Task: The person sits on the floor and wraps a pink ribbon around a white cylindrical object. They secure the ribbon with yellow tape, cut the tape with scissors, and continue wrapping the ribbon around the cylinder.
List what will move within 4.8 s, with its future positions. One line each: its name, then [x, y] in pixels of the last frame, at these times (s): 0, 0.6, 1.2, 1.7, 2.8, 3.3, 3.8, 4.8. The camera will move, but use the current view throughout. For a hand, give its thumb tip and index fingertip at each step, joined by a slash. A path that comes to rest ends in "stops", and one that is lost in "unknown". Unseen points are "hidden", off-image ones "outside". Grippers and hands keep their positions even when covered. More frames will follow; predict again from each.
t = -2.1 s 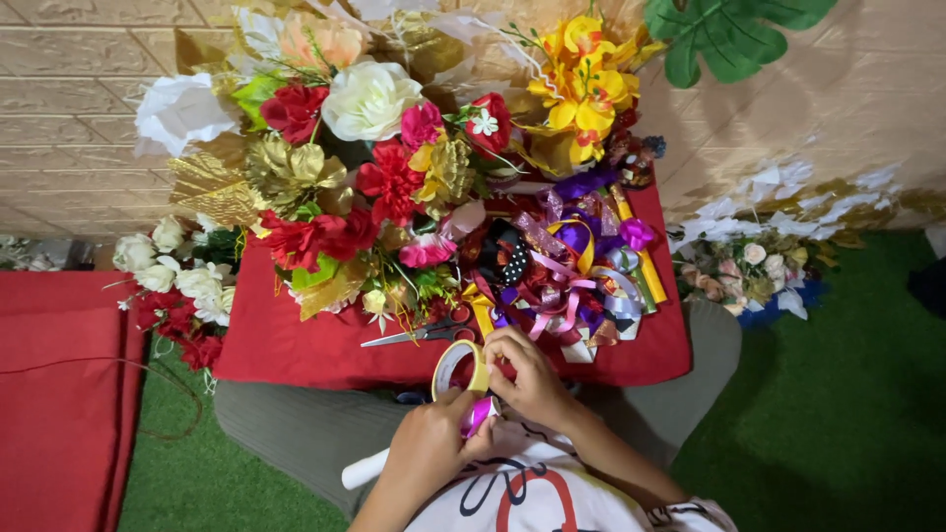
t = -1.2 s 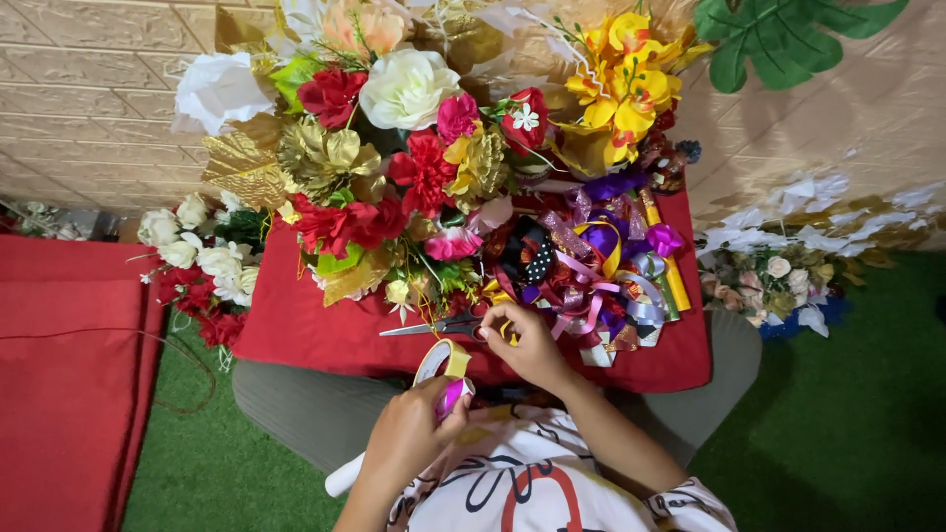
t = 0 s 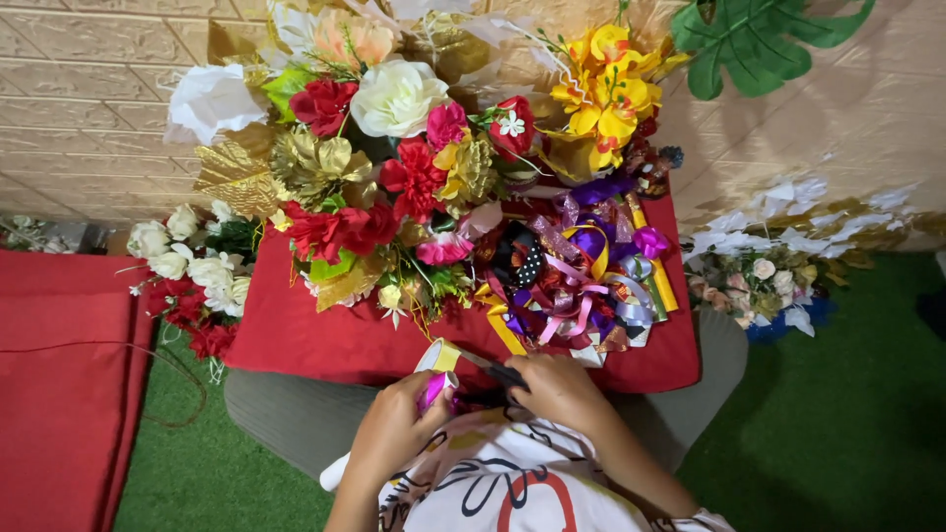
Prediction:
yellow tape roll: [439, 359] [472, 353] [479, 356] [477, 361] [481, 354] stops
scissors: [500, 372] [566, 379] [566, 333] [523, 331] [513, 326] [509, 333] [507, 328] [565, 383]
white cylindrical tube: [338, 470] [368, 448] [380, 446] [386, 446] [379, 447] stops
shiny pink ribbon: [433, 390] [462, 380] [479, 386] [489, 391] [474, 380] [474, 381] [477, 379] [469, 379]
left hand: [448, 390]/[440, 404] [479, 383]/[478, 389] [492, 389]/[484, 404] [499, 399]/[494, 392] [488, 385]/[480, 401] [489, 386]/[478, 402] [491, 387]/[484, 393] [487, 380]/[482, 385]
right hand: [516, 390]/[509, 379] [587, 414]/[575, 393] [544, 369]/[546, 348] [501, 357]/[508, 336] [501, 356]/[503, 334] [504, 361]/[514, 331] [502, 359]/[513, 333] [574, 425]/[562, 396]

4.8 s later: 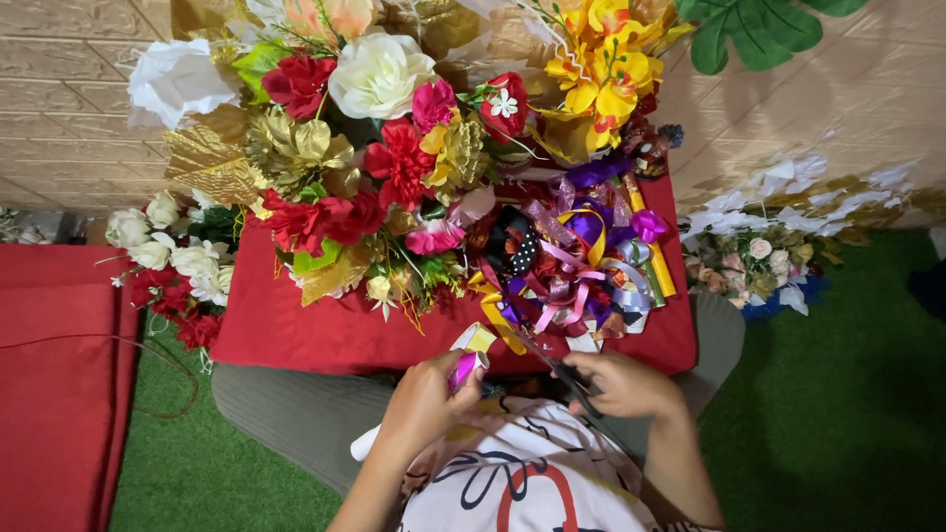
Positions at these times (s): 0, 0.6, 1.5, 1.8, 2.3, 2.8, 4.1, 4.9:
yellow tape roll: [471, 341] [476, 344] [473, 344] [474, 345] [473, 346] [473, 346] [400, 349] [399, 351]
scissors: [562, 371] [551, 375] [543, 371] [544, 370] [544, 369] [543, 367] [481, 327] [433, 329]
white cylindrical tube: [370, 440] [374, 439] [375, 439] [375, 439] [374, 439] [374, 439] [317, 466] [315, 466]
shiny pink ribbon: [463, 369] [472, 375] [476, 376] [475, 377] [475, 377] [474, 377] [410, 383] [413, 384]
left hand: [482, 371]/[476, 376] [486, 379]/[483, 381] [493, 378]/[484, 388] [492, 378]/[483, 384] [492, 379]/[482, 387] [493, 379]/[485, 383] [422, 385]/[410, 397] [425, 388]/[409, 400]
right hand: [570, 413]/[558, 384] [569, 418]/[554, 387] [559, 411]/[539, 380] [560, 409]/[540, 379] [560, 409]/[540, 381] [566, 402]/[541, 376] [538, 336]/[525, 312] [456, 323]/[457, 321]

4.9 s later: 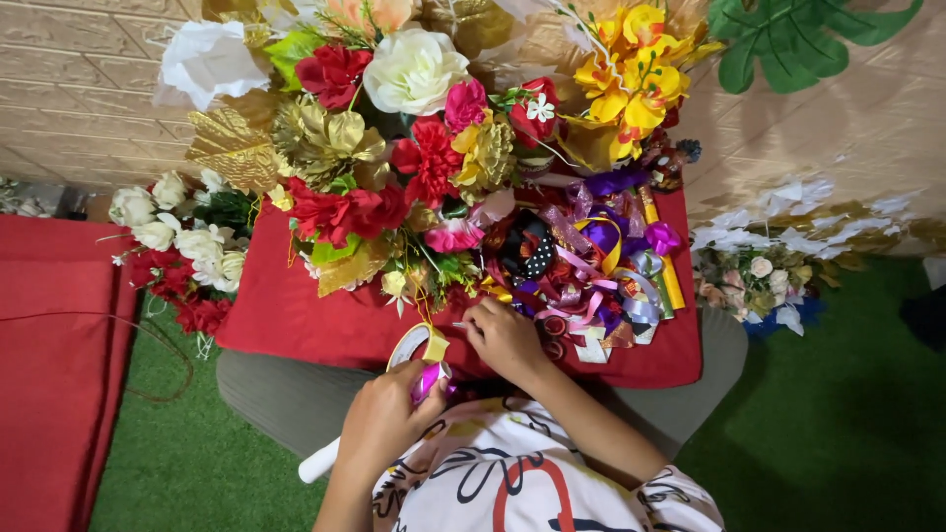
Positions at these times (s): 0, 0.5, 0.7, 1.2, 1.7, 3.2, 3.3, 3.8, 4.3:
yellow tape roll: [418, 347] [465, 358] [482, 369] [403, 334] [410, 338] stops
white cylindrical tube: [327, 458] [351, 450] [359, 448] [338, 432] [348, 423] [493, 387] [493, 387] [497, 395] [504, 376]
shiny pink ribbon: [427, 381] [446, 397] [464, 404] [438, 364] [449, 358] [477, 351] stops
left hand: [439, 386]/[422, 397] [464, 403]/[460, 401] [478, 412]/[469, 416] [451, 366]/[430, 356] [463, 362]/[436, 363] [491, 351]/[494, 340] [489, 351]/[491, 339] [488, 348]/[487, 333] [490, 343]/[492, 330]
right hand: [467, 322]/[468, 321] [502, 333]/[500, 314] [533, 362]/[537, 307] [570, 348]/[574, 301] [555, 346]/[557, 303] [527, 371]/[569, 310] [517, 371]/[561, 308] [508, 373]/[566, 331] [500, 368]/[572, 347]

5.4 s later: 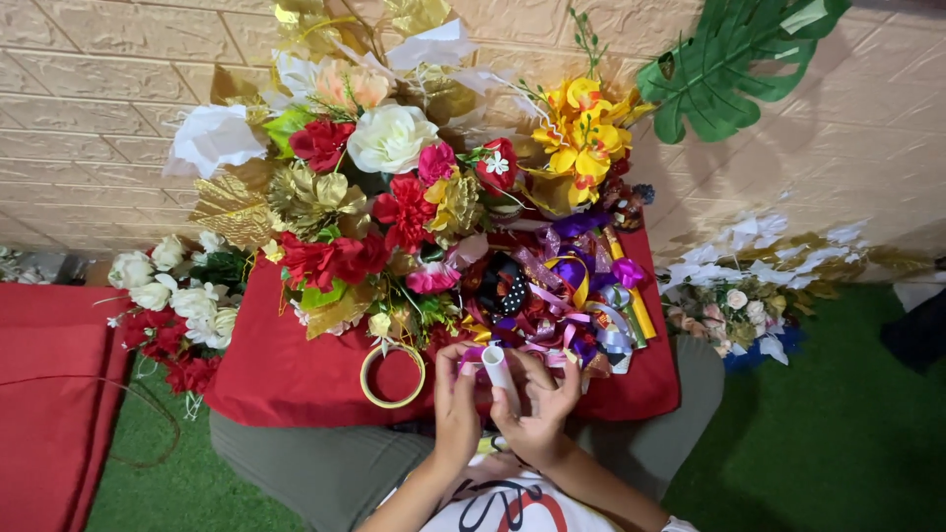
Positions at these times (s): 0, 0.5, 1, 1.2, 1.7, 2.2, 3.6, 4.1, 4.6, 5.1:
white cylindrical tube: [503, 387] [504, 381] [499, 394] [501, 394] [501, 423] [508, 430] [515, 428] stops
shiny pink ribbon: [471, 359] [469, 374] [467, 386] [467, 386] [471, 375] [481, 380] [502, 377] stops
left hand: [469, 364]/[474, 355] [477, 367]/[446, 321] [496, 372]/[483, 361] [494, 374]/[484, 359] [486, 369]/[483, 368] [501, 377]/[497, 376] [519, 376]/[504, 379] [521, 376]/[510, 367] stops
right hand: [501, 389]/[563, 356] [499, 389]/[567, 351] [488, 398]/[555, 364] [487, 399]/[557, 363] [490, 400]/[554, 345] [518, 380]/[549, 316] [522, 369]/[555, 295] [523, 362]/[560, 291] [526, 362]/[564, 292] [558, 346]/[569, 311]

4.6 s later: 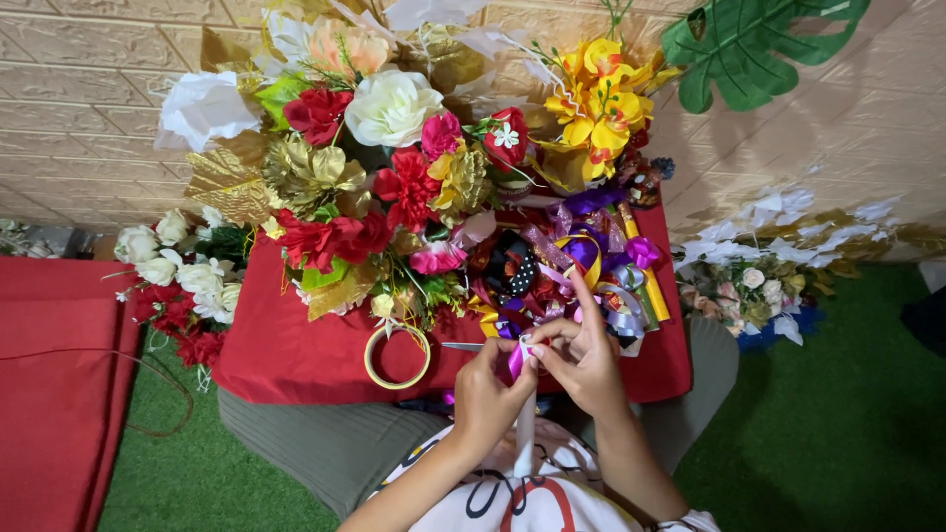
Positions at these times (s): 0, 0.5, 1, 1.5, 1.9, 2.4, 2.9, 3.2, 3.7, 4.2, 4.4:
right hand: [535, 348]/[577, 274] [569, 331]/[581, 294] [574, 325]/[574, 319] [559, 348]/[585, 272] [546, 355]/[558, 282] [546, 350]/[564, 284] [542, 352]/[561, 281] [542, 355]/[555, 284] [541, 359]/[545, 293] [539, 360]/[544, 295] [533, 369]/[546, 291]

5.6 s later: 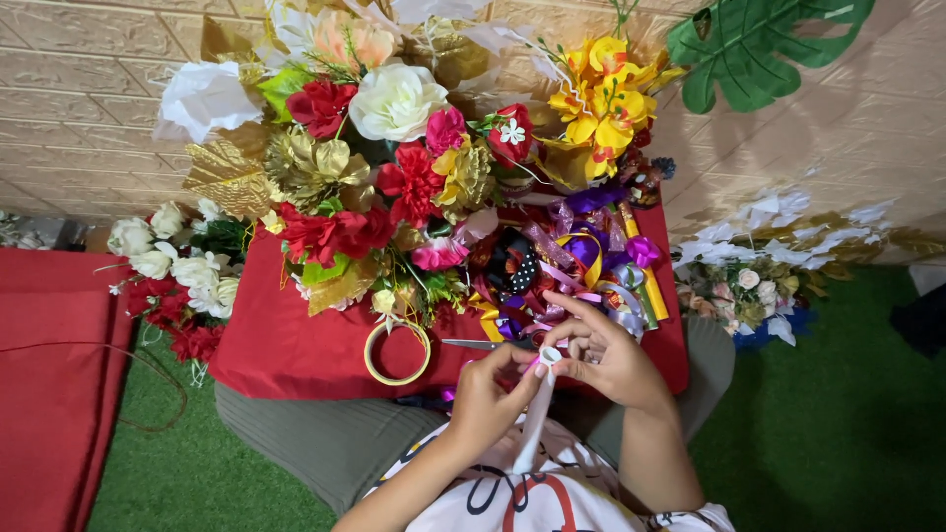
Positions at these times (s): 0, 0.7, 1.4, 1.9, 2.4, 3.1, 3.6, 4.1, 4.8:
white cylindrical tube: [537, 411] [526, 406] [530, 375] [545, 364] [557, 350] [564, 339] [564, 337] [557, 334] [548, 342]
shiny pink ribbon: [534, 364] [514, 365] [485, 363] [493, 360] [515, 340] [524, 339] [523, 343] [523, 345] [525, 354]
left hand: [542, 369]/[538, 368] [534, 369]/[526, 355] [498, 358]/[505, 349] [504, 353]/[498, 352] [504, 351]/[499, 355] [514, 360]/[506, 362] [516, 363]/[505, 365] [519, 368]/[511, 374] [528, 374]/[514, 384]
right hand: [553, 368]/[549, 297] [561, 380]/[536, 314] [523, 394]/[524, 350] [549, 379]/[539, 379] [560, 366]/[548, 349] [558, 358]/[563, 332] [568, 349]/[550, 330] [561, 348]/[552, 335] [539, 363]/[547, 344]

